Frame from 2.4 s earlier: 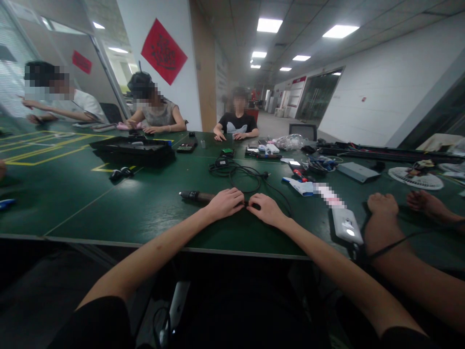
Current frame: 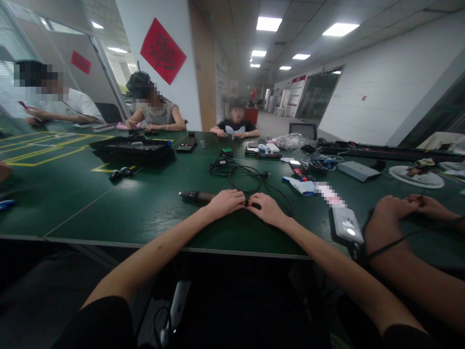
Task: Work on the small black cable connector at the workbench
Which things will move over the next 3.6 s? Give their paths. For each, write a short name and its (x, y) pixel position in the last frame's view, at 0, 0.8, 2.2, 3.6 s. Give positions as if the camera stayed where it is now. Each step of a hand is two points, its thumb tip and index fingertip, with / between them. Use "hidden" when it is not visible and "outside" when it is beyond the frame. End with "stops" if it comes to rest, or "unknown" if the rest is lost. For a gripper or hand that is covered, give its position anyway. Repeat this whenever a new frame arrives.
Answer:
electric screwdriver: (203, 199) (164, 195) (104, 211) (202, 203)
black power cable with connector: (248, 204) (210, 182) (157, 180) (248, 203)
left hand: (245, 206)/(244, 204) (207, 184)/(204, 184) (159, 182)/(150, 183) (242, 208)/(246, 201)
right hand: (248, 208)/(249, 208) (258, 198)/(255, 195) (259, 200)/(255, 197) (249, 214)/(249, 212)

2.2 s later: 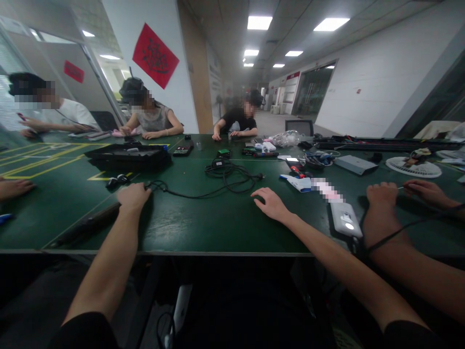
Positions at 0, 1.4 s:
electric screwdriver: (102, 219) (199, 205)
black power cable with connector: (153, 185) (245, 203)
left hand: (156, 187)/(147, 188) (239, 208)/(243, 201)
right hand: (256, 200)/(252, 197) (247, 214)/(247, 212)

